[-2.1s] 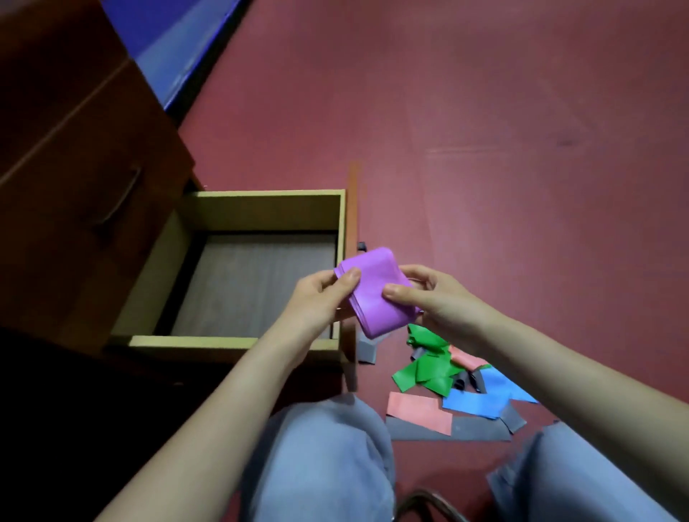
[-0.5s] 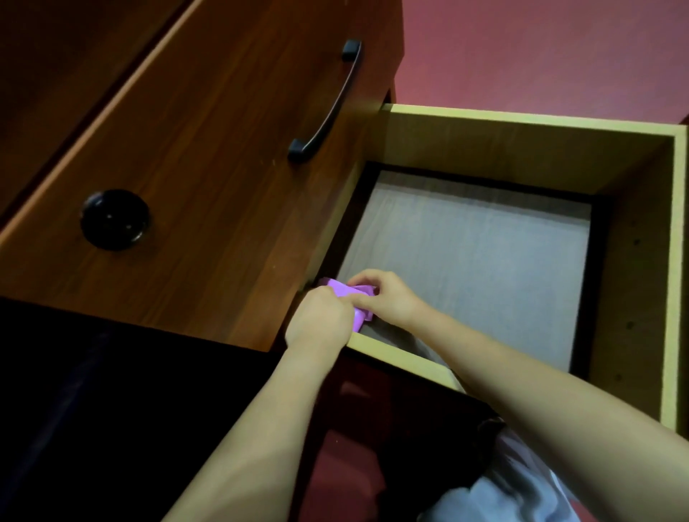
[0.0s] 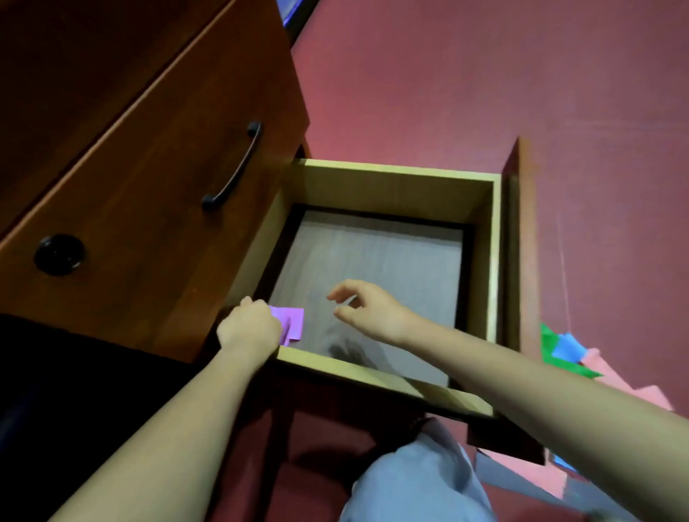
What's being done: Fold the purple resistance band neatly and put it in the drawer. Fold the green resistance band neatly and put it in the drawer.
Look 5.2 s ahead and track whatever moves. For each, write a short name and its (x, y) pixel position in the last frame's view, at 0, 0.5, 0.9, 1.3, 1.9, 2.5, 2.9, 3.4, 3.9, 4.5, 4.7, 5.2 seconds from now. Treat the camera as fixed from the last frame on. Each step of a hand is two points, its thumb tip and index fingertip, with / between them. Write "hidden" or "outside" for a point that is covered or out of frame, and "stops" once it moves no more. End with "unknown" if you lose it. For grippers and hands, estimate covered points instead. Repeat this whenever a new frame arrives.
bunch of green resistance bands: (560, 355) (560, 355) (560, 355) (560, 355) (555, 378) (574, 389) (582, 395) (582, 395) (570, 397) (555, 395) (557, 402) (564, 412)
left hand: (265, 318)/(259, 315) outside (645, 393)/(647, 403) (600, 378)/(616, 385) (567, 374)/(552, 381) (567, 385)/(562, 388) (603, 422)/(597, 423) (580, 392)/(596, 399) (563, 397)/(568, 401) (549, 375)/(559, 373) (546, 385)/(555, 384) (555, 395)/(563, 393)
right hand: (336, 306)/(327, 295) outside outside (628, 417)/(610, 407) (554, 381)/(557, 372) (586, 403)/(604, 418) (589, 378)/(584, 382) (579, 406)/(573, 393) (562, 412)/(563, 409) (565, 393)/(568, 386) (579, 401)/(571, 390) (585, 410)/(582, 402)

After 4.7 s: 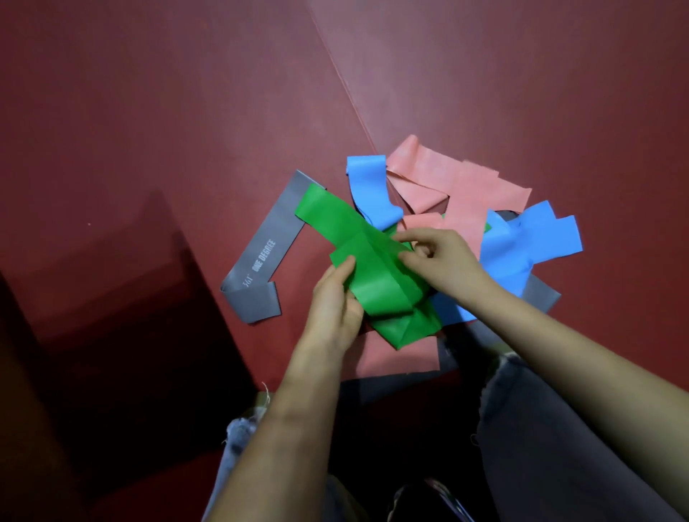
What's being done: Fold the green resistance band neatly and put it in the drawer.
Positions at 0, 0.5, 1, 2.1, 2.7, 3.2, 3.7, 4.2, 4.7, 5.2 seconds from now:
bunch of green resistance bands: (377, 274) (391, 281) (379, 282) (371, 258) (378, 258) (367, 256) (354, 241) (348, 236) (360, 247) (357, 240)
left hand: (356, 257)/(368, 244) (373, 263)/(384, 250) (321, 235)/(329, 230) (314, 207)/(324, 203) (329, 174)/(361, 172) (317, 183)/(337, 183) (289, 175)/(306, 175) (283, 161)/(306, 154) (279, 147)/(301, 142) (282, 155)/(305, 147)
right hand: (402, 252)/(389, 241) (413, 262)/(410, 245) (333, 203)/(327, 189) (375, 216)/(353, 171) (349, 198)/(346, 147) (342, 206)/(353, 177) (371, 247)/(389, 258) (381, 298)/(375, 273) (396, 285)/(396, 284) (416, 259)/(410, 233)

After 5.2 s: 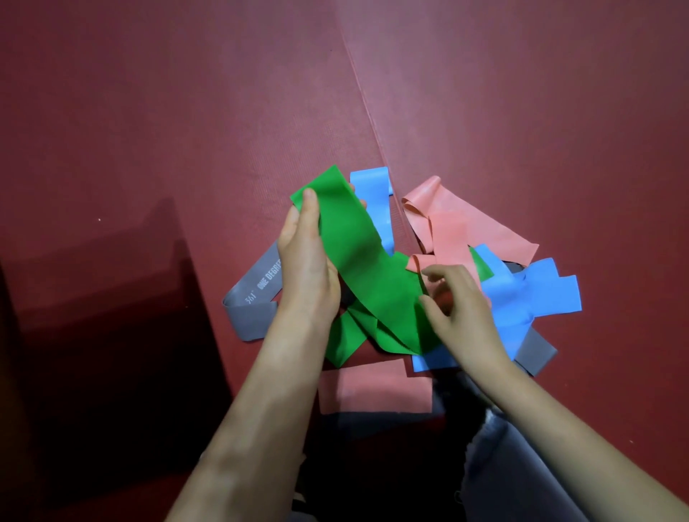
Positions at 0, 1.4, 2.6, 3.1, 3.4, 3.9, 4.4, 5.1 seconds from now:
bunch of green resistance bands: (370, 274) (334, 291) (387, 292) (390, 294) (394, 297) (370, 273) (358, 264) (342, 268)
left hand: (313, 186)/(337, 183) (306, 205)/(326, 206) (375, 219)/(392, 228) (368, 230)/(397, 230) (372, 239)/(408, 243) (350, 204)/(371, 204) (331, 184)/(350, 181) (323, 196)/(338, 191)
right hand: (423, 299)/(420, 273) (431, 340)/(420, 330) (381, 269)/(382, 253) (366, 237)/(371, 226) (372, 243)/(385, 198) (382, 269)/(383, 255) (360, 306)/(381, 307) (378, 315)/(365, 301)

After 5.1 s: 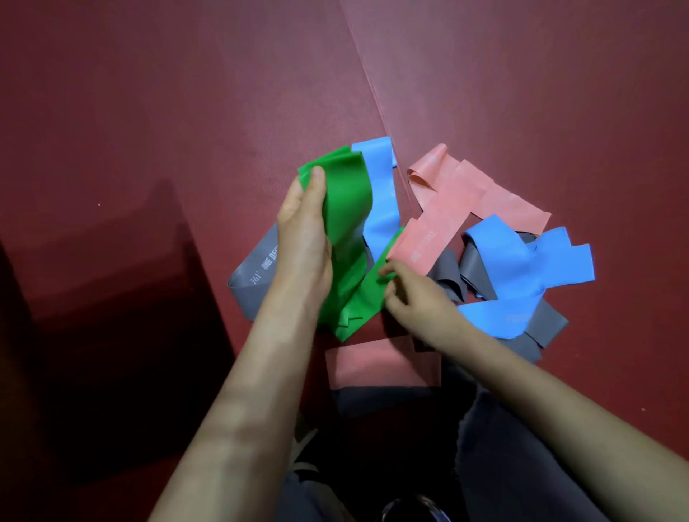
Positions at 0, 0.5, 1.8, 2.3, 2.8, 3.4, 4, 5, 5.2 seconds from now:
bunch of green resistance bands: (347, 242) (353, 245) (374, 258) (383, 243) (397, 228) (372, 240) hidden hidden hidden
left hand: (324, 166)/(339, 161) (329, 168)/(346, 161) (353, 188)/(373, 186) (373, 185)/(392, 182) (388, 166)/(404, 168) unknown
right hand: (385, 291)/(372, 277) (413, 322)/(410, 284) (380, 224)/(381, 229) (398, 179)/(390, 178) (414, 179)/(438, 138) (389, 260)/(392, 200) unknown

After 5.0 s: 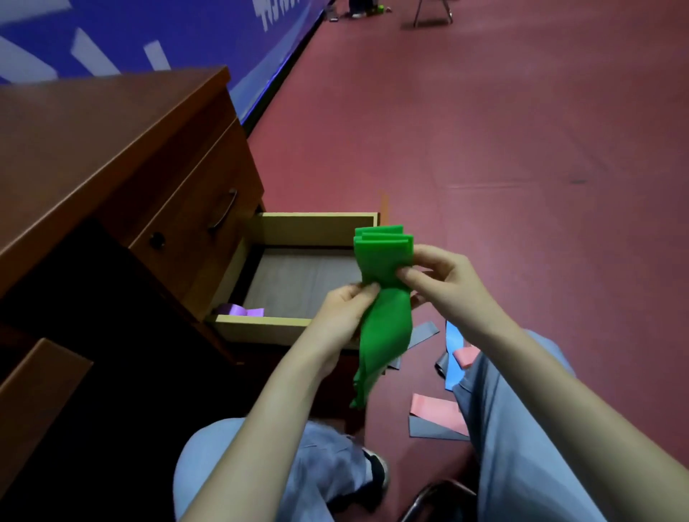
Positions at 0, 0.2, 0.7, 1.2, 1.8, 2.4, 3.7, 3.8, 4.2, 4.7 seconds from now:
bunch of green resistance bands: (384, 307) (345, 334) (330, 313) (390, 302) (420, 311) (392, 326) (397, 324) (397, 334) (400, 321) (394, 335)
left hand: (379, 282)/(393, 291) (351, 293)/(362, 290) (324, 273)/(340, 266) (383, 254)/(381, 236) (403, 267)/(421, 279) (386, 296)/(394, 285) (396, 311)/(401, 299) (396, 312)/(399, 298) (379, 313)/(403, 318) (392, 334)/(398, 326)
right hand: (394, 272)/(382, 257) (364, 295)/(344, 289) (347, 274)/(316, 273) (384, 269)/(375, 256) (420, 273)/(417, 260) (396, 304)/(386, 286) (411, 302)/(393, 300) (404, 316)/(394, 306) (409, 313)/(406, 292) (413, 341)/(403, 327)

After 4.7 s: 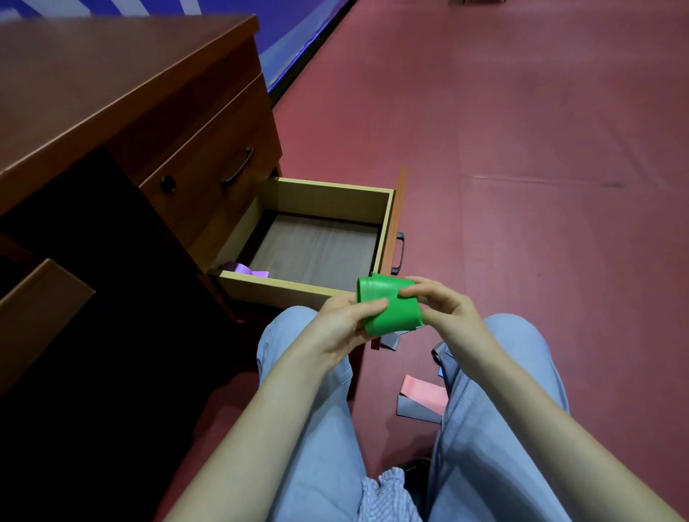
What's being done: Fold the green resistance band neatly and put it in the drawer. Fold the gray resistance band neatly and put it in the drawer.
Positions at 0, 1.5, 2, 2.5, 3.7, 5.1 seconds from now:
bunch of green resistance bands: (390, 303) (276, 233) (255, 260) (256, 251) hidden hidden
gray resistance band: (425, 313) (425, 313) (425, 313) (425, 313) (425, 313) (403, 325)
left hand: (387, 302)/(396, 296) (266, 227)/(264, 232) unknown
right hand: (408, 313)/(400, 296) (285, 236)/(280, 232) (260, 260)/(257, 255) (262, 250)/(268, 238) (485, 314)/(475, 316) (455, 367)/(448, 364)

